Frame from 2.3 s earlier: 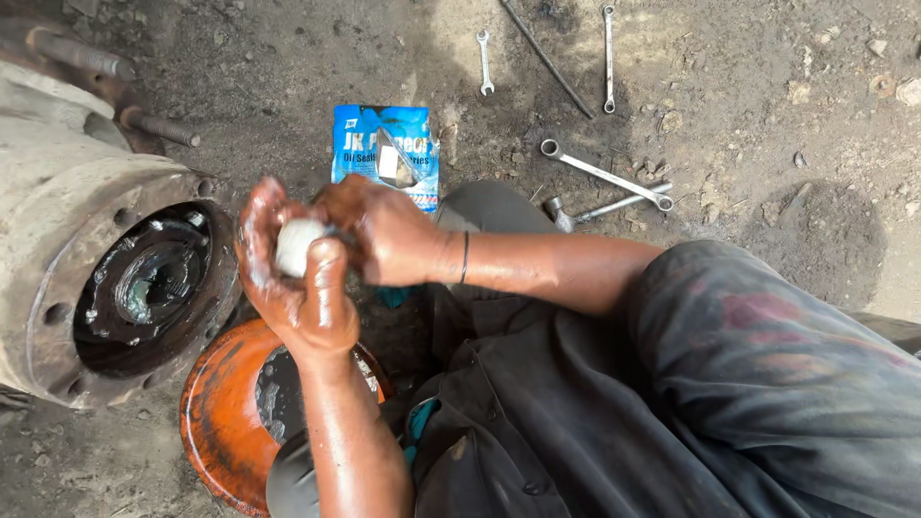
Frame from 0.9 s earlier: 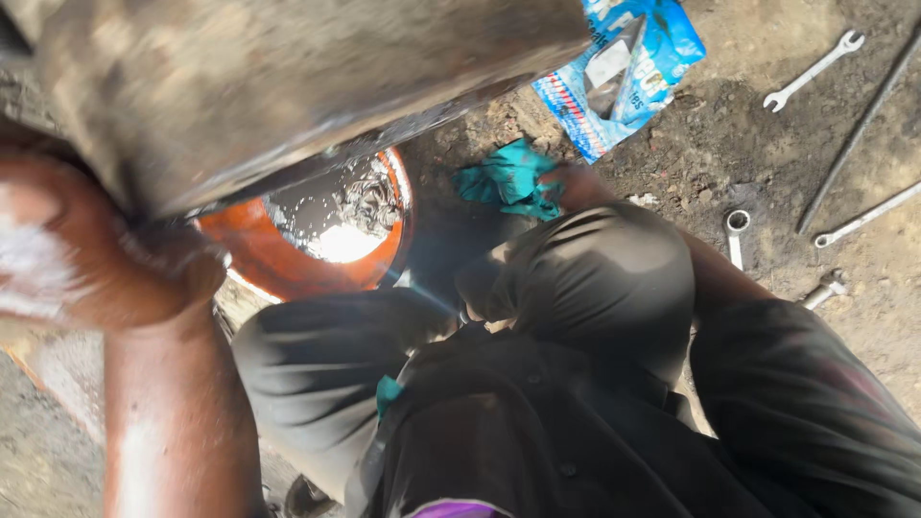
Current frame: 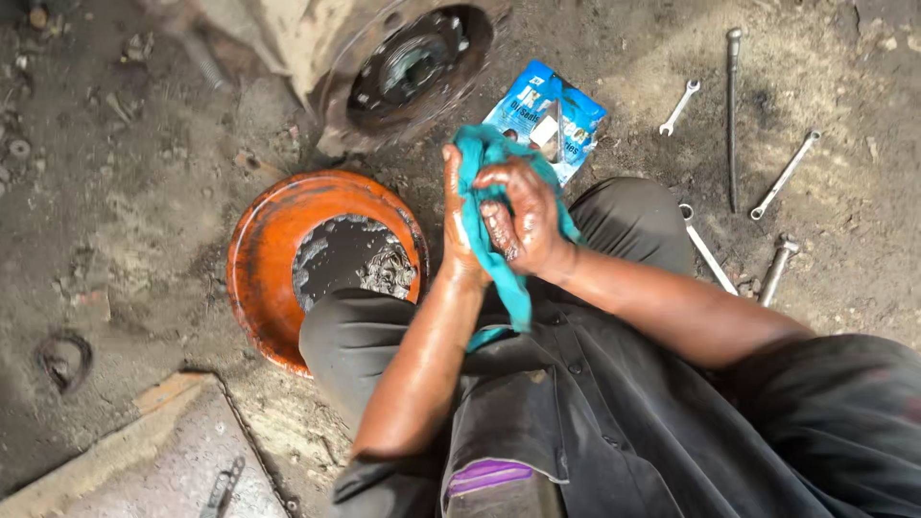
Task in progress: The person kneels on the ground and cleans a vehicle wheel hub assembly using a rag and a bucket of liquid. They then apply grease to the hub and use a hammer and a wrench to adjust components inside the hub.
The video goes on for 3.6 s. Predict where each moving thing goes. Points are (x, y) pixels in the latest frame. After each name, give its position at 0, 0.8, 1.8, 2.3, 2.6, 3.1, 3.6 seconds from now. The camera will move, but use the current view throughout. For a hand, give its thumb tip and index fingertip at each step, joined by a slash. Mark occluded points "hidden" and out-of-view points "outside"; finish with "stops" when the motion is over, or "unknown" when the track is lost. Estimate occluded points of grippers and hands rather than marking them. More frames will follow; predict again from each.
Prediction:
teal rag: (492, 216) (561, 165) (489, 212) (579, 244) (576, 275) (448, 284) (536, 194)
left hand: (452, 165)/(499, 161) (491, 202)/(527, 184) (431, 127)/(464, 132) (602, 192)/(619, 221) (552, 221)/(593, 253) (407, 194)/(435, 182) (512, 253)/(541, 224)
right hand: (483, 193)/(478, 170) (554, 98)/(551, 110) (471, 258)/(469, 245) (341, 282)/(293, 250) (361, 366)/(286, 300) (454, 293)/(429, 239) (517, 192)/(518, 161)

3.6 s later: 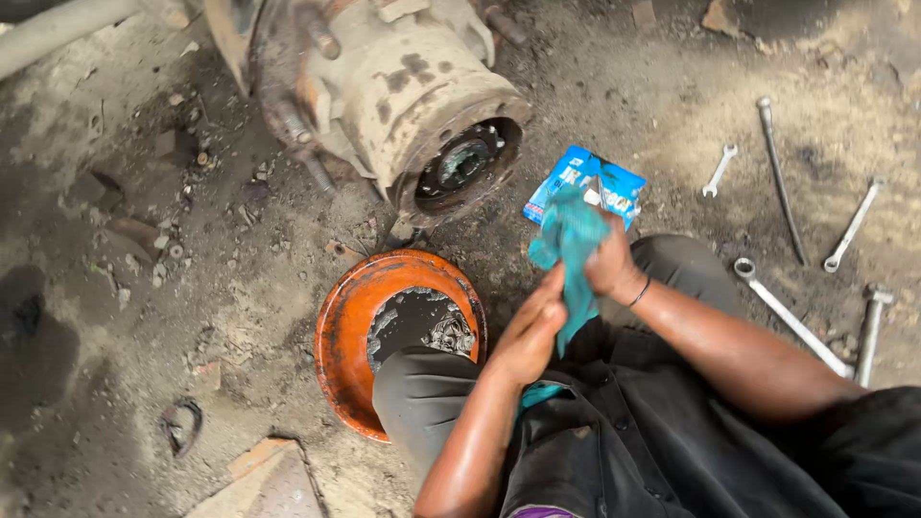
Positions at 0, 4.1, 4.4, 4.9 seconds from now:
teal rag: (571, 252) hidden (577, 262) (486, 276)
small open-ended wrench: (719, 170) (815, 258) (740, 260) (592, 264)
right hand: (560, 254)/(559, 228) (798, 311)/(796, 312) (606, 324)/(622, 329) (613, 299)/(607, 310)

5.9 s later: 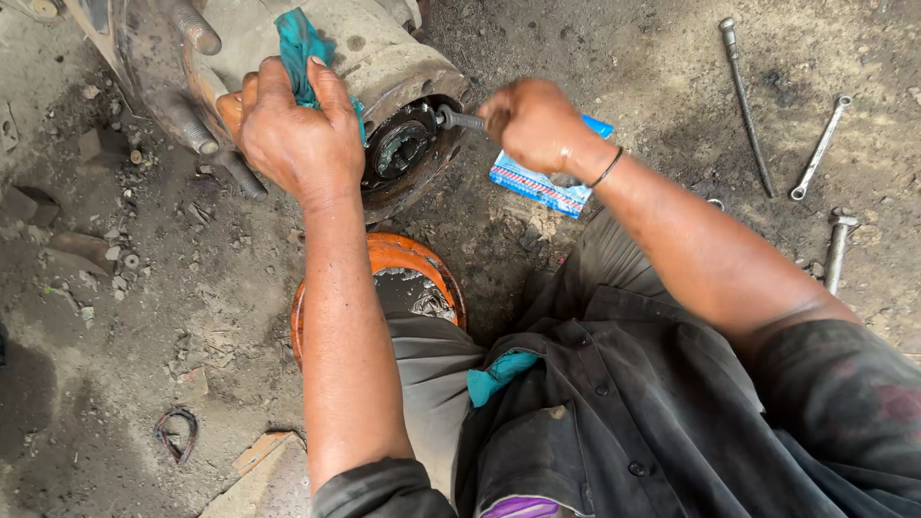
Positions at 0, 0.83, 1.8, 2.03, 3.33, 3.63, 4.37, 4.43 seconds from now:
small open-ended wrench: (469, 121) (486, 159) (467, 149) (463, 146) (448, 143) (471, 144) (469, 109) (475, 136)
left hand: (318, 59)/(296, 79) (309, 64)/(294, 76) (308, 67)/(293, 78) stops
right hand: (493, 128)/(483, 126) (503, 193)/(500, 202) (514, 139)/(485, 117) (484, 181)/(477, 153) (464, 170)/(461, 175) (482, 166)/(484, 172) (510, 137)/(509, 140) (513, 159)/(517, 162)

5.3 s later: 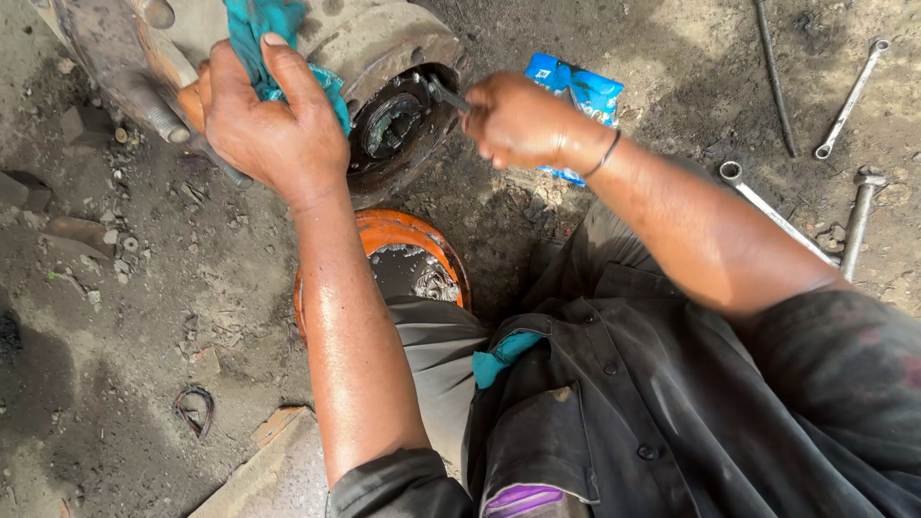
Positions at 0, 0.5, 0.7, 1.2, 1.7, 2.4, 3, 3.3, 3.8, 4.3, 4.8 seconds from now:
small open-ended wrench: (452, 98) (458, 126) (447, 122) (462, 97) (461, 121) (467, 127) (451, 97) (470, 92) (457, 118) (459, 117) (463, 135)
right hand: (470, 122)/(466, 117) (479, 164)/(472, 140) (467, 160)/(461, 155) (498, 130)/(485, 112) (485, 156)/(481, 129) (495, 158)/(489, 136) (489, 119)/(476, 100) (506, 114)/(491, 95) (480, 148)/(475, 125) (460, 118)/(448, 98) (472, 163)/(458, 127)

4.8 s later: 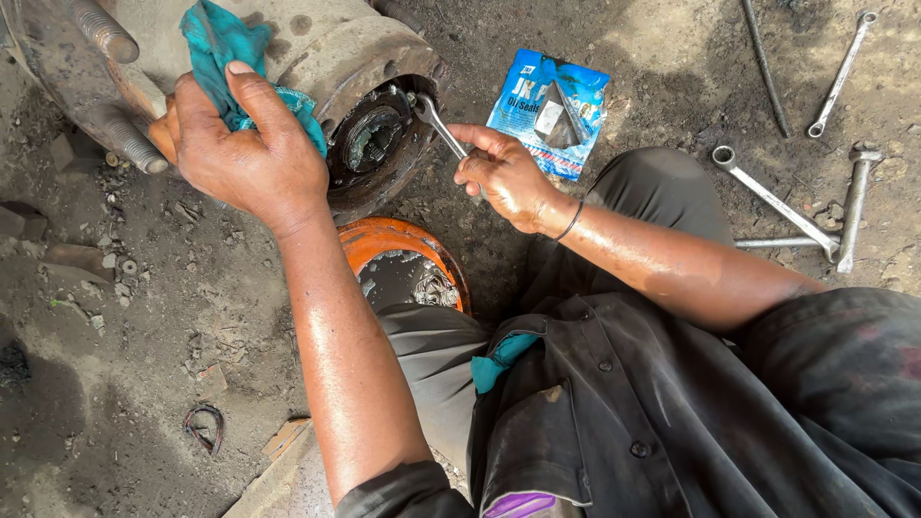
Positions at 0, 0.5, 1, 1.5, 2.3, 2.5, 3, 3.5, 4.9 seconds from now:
small open-ended wrench: (449, 140) (438, 137) (445, 131) (434, 128) (443, 103) (453, 132) (434, 132) (449, 93) (458, 139)
right hand: (460, 167)/(444, 131) (439, 156)/(437, 136) (457, 172)/(447, 165) (446, 163)/(436, 151) (470, 138)/(453, 149) (476, 164)/(462, 177) (450, 164)/(438, 176) (451, 96)/(427, 108) (474, 159)/(453, 174)

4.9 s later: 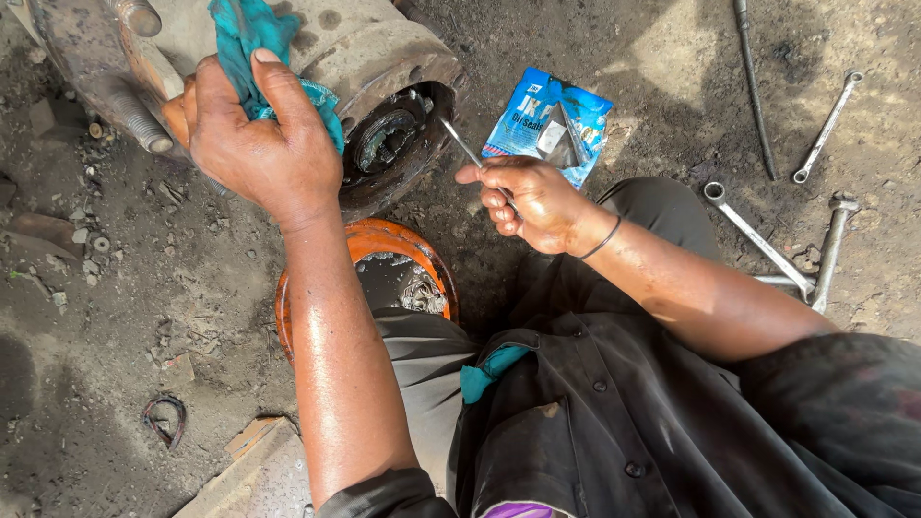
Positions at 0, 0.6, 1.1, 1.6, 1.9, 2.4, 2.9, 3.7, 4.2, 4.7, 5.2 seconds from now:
small open-ended wrench: (466, 150) (442, 127) (448, 144) (441, 131) (441, 109) (448, 144) (435, 107) (461, 142) (440, 136) (453, 128) (462, 133)
left hand: (261, 61)/(254, 77) (260, 60)/(253, 91) (255, 58)/(245, 90) (252, 59)/(245, 95) (252, 60)/(246, 92) (254, 62)/(246, 89) (252, 57)/(245, 84) (257, 58)/(251, 92) (258, 61)/(252, 86) (254, 57)/(248, 96) (256, 59)/(249, 94)
right hand: (481, 171)/(458, 183) (451, 150)/(433, 160) (466, 179)/(448, 185) (452, 157)/(434, 166) (449, 130)/(430, 148) (469, 178)/(454, 190) (443, 124)/(433, 139) (481, 175)/(458, 181) (447, 171)/(444, 171) (470, 159)/(456, 167) (486, 162)/(477, 171)

